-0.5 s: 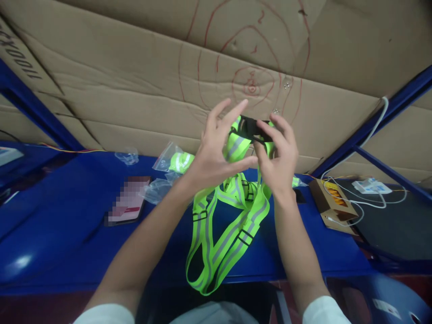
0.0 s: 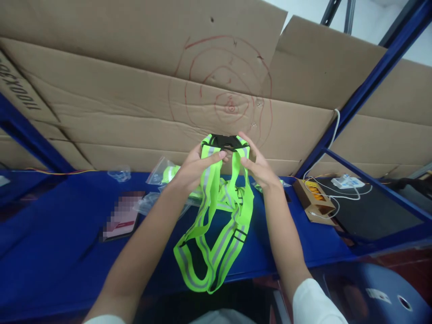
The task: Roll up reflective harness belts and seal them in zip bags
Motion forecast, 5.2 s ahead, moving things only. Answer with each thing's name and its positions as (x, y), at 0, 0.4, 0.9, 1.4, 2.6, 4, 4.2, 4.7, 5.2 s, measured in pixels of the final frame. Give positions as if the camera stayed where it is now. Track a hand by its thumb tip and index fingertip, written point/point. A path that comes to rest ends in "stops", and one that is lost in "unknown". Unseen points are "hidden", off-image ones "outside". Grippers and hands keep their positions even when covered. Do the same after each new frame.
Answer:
neon green reflective harness belt: (219, 209) (218, 210) (226, 206) (223, 207) (220, 221) (219, 218) (220, 216) (214, 214) (213, 218)
left hand: (228, 155)/(225, 148) (232, 164)/(233, 152) (236, 164)/(235, 157) (239, 171)/(238, 160) (245, 182)/(245, 177) (227, 154)/(231, 160) (228, 155)/(231, 157) (233, 164)/(230, 150) (236, 179)/(236, 167)
right hand: (235, 161)/(236, 137) (237, 152)/(237, 156) (243, 155)/(245, 155) (237, 147)/(230, 144) (240, 165)/(242, 156) (232, 158)/(231, 154) (233, 153)/(233, 154) (233, 153)/(229, 146) (243, 159)/(235, 161)

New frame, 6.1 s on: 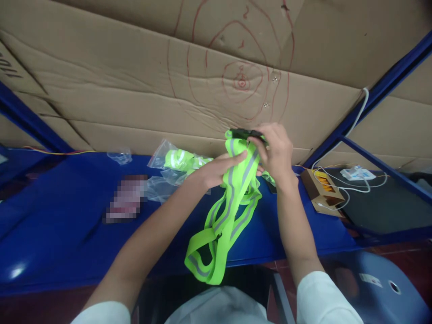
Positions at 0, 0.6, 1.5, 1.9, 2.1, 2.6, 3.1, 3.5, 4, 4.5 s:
neon green reflective harness belt: (228, 200) (211, 189) (236, 191) (240, 177) (243, 170) (250, 165) (247, 157) (230, 165) (218, 173) (219, 168)
left hand: (249, 152)/(257, 163) (242, 150)/(243, 150) (250, 162)/(251, 163) (235, 158)/(253, 163) (248, 168)/(254, 168) (252, 184)/(258, 175) (225, 178)/(236, 139) (249, 166)/(252, 158) (235, 134)/(240, 138) (239, 146)/(240, 145)
right hand: (250, 138)/(247, 133) (247, 148)/(245, 129) (252, 150)/(262, 143) (265, 133)/(270, 126) (275, 126)/(280, 116) (294, 120)/(292, 110) (283, 123)/(283, 115) (259, 130)/(264, 122) (249, 150)/(229, 143) (234, 151)/(227, 143)

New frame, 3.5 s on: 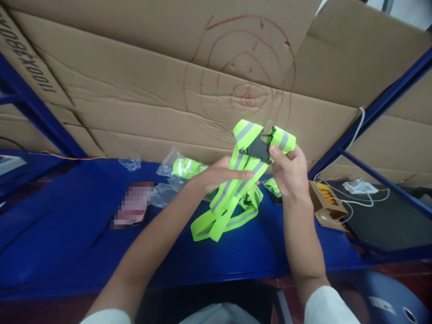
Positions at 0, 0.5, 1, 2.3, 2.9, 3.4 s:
neon green reflective harness belt: (240, 176) (228, 182) (228, 178) (238, 180) (245, 175) (252, 173)
left hand: (258, 176)/(259, 169) (245, 148)/(249, 151) (248, 158)/(248, 157) (243, 151)/(251, 161) (251, 180)/(253, 168) (262, 187)/(262, 172)
right hand: (268, 145)/(271, 137) (257, 161)/(240, 155) (243, 163)/(237, 154) (255, 162)/(242, 147) (254, 163)/(253, 147) (260, 154)/(258, 145)

